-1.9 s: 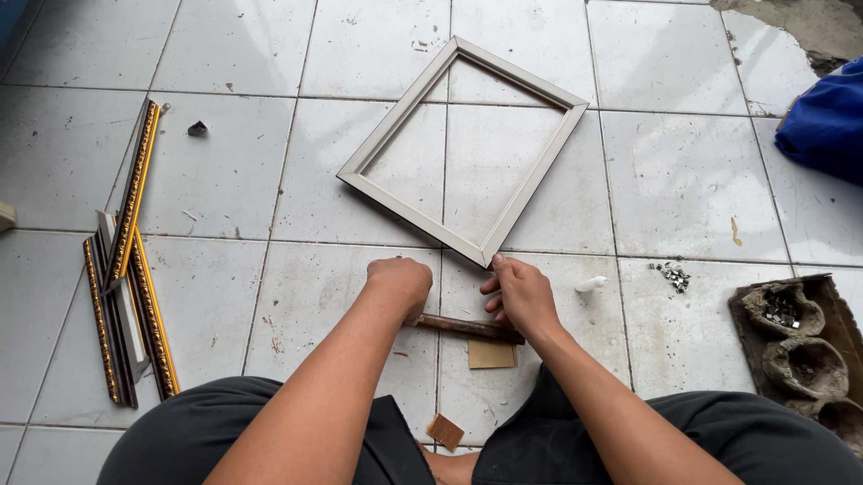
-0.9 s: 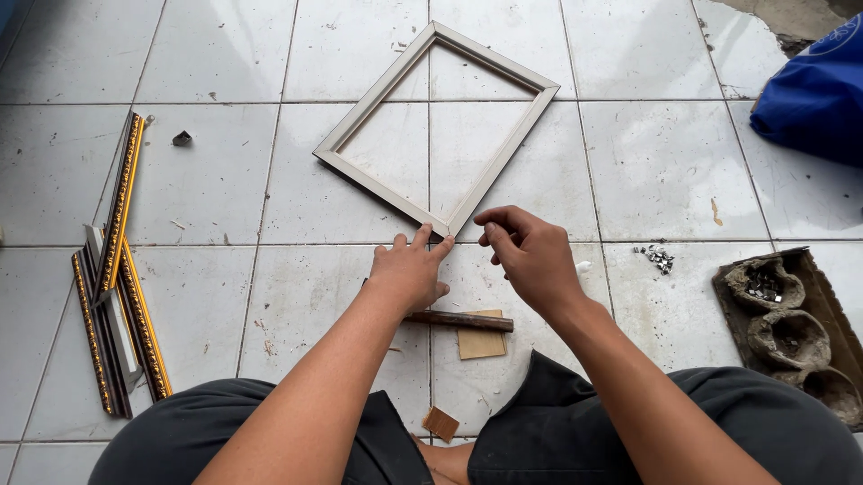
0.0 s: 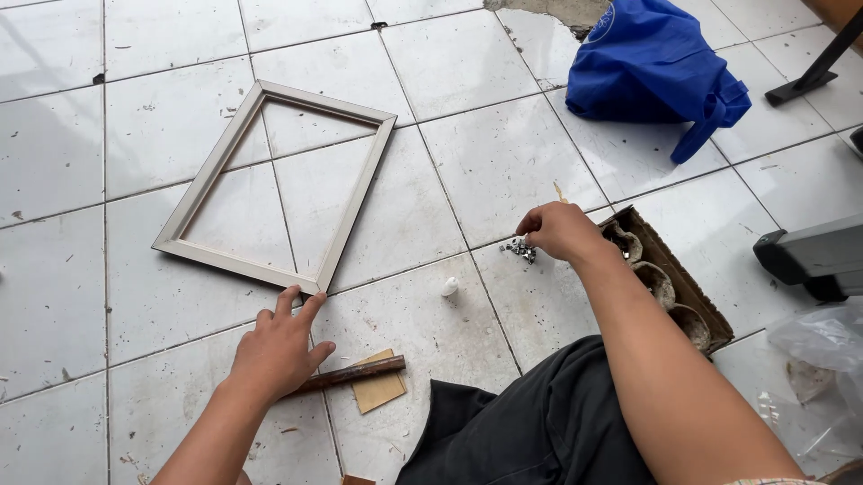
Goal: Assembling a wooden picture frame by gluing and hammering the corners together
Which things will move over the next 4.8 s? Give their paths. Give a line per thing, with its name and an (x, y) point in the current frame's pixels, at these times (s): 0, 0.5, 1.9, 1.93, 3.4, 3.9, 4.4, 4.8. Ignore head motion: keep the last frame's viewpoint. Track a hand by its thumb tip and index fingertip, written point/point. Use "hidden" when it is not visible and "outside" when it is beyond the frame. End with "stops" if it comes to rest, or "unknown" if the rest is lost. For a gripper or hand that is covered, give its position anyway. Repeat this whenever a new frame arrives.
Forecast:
small metal V-nail: hidden (513, 243) (325, 273) (324, 275) (326, 277) stops
left hand: (326, 347)/(319, 293) (330, 344)/(320, 295) (354, 356)/(335, 291) (354, 356)/(335, 291) (360, 354)/(341, 293) stops
right hand: (532, 242)/(523, 240) (519, 244)/(518, 242) (333, 271)/(325, 266) (334, 274)/(326, 270) (333, 274)/(328, 269) (337, 279)/(333, 271) stops

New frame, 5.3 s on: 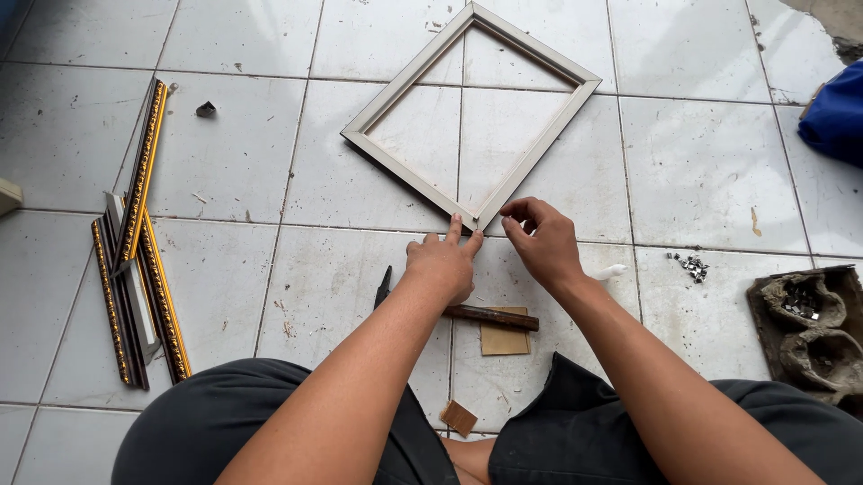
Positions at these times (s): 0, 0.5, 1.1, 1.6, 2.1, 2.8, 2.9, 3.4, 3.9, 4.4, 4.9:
wooden-handled hammer: (461, 311) (420, 320) (517, 245) (544, 241) (522, 250) (506, 241) (503, 248) stops
left hand: (469, 282)/(474, 234) (433, 231)/(432, 207) (429, 253)/(428, 232) (474, 305)/(478, 258) (482, 295)/(480, 242) (472, 288)/(476, 242) stops
right hand: (505, 221)/(502, 212) (466, 340)/(459, 311) (546, 301)/(551, 275) (550, 288)/(552, 246) (538, 290)/(528, 237) (528, 285)/(511, 235) (526, 287)/(505, 238) (521, 288)/(499, 240) stops

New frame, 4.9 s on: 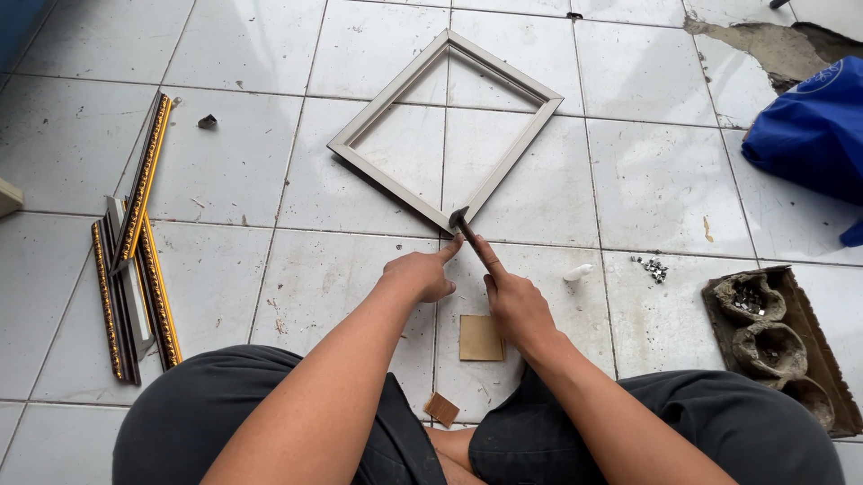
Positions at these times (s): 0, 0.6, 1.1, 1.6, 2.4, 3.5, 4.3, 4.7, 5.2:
wooden-handled hammer: (473, 241) (480, 275) stops
small metal V-nail: hidden hidden hidden hidden (607, 249) (479, 207) (447, 225) stops
left hand: (452, 284)/(455, 243) (453, 282)/(453, 239) (450, 298)/(452, 233) (433, 309)/(439, 228) (438, 311)/(438, 230) (440, 315)/(440, 233) (447, 319)/(447, 237) (446, 322)/(449, 239) (443, 322)/(447, 246)
right hand: (491, 276)/(475, 231) (499, 279)/(515, 291) (674, 200)/(689, 211) (642, 250)/(642, 246) (629, 252)/(626, 246) (493, 198)/(492, 192) (456, 218)/(451, 215) stops

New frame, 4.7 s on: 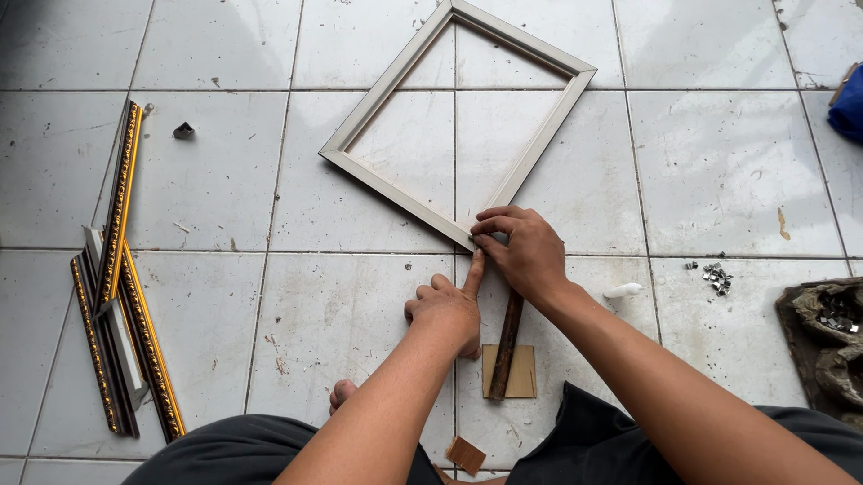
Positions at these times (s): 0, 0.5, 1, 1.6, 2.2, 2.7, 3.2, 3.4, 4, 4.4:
wooden-handled hammer: (512, 313) (512, 313) (512, 313) (512, 313) (512, 313) (528, 327) (554, 319) (521, 305) (520, 296) (507, 300)
left hand: (474, 355)/(473, 254) (470, 353)/(472, 261) (468, 354)/(472, 259) (471, 357)/(472, 255) (475, 354)/(474, 253) (478, 356)/(474, 266) (475, 348)/(468, 275) stops
right hand: (480, 238)/(475, 232) (476, 239)/(473, 232) (479, 239)/(474, 231) (481, 239)/(477, 233) (497, 239)/(494, 227) (508, 345)/(518, 332) (544, 370)/(574, 314) (535, 353)/(532, 347) (536, 347)/(541, 340) (530, 346)/(538, 352)

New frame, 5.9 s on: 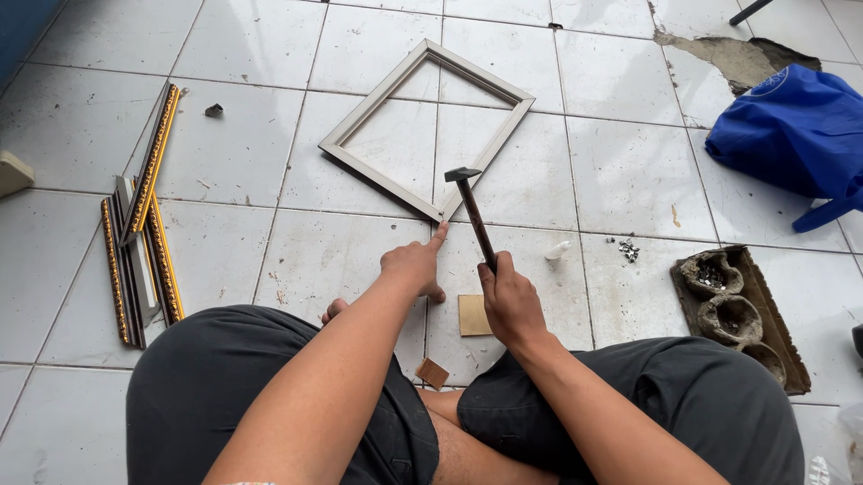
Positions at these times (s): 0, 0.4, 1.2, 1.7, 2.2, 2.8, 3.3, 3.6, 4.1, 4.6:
wooden-handled hammer: (477, 222) (468, 223) (470, 225) (467, 234) (462, 242) (465, 234) stops
right hand: (483, 265)/(489, 276) (479, 265)/(486, 275) (481, 266)/(489, 278) (483, 275)/(491, 288) (480, 278)/(489, 290) (484, 273)/(484, 261) (481, 280)/(466, 240) stops

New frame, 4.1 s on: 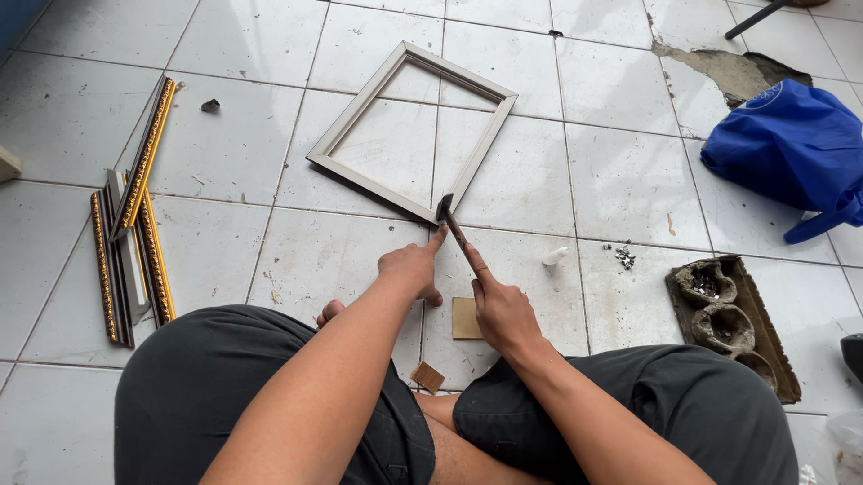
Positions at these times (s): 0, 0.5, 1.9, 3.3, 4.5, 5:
left hand: (440, 299)/(439, 231) (439, 298)/(438, 232) (448, 283)/(439, 229) stops

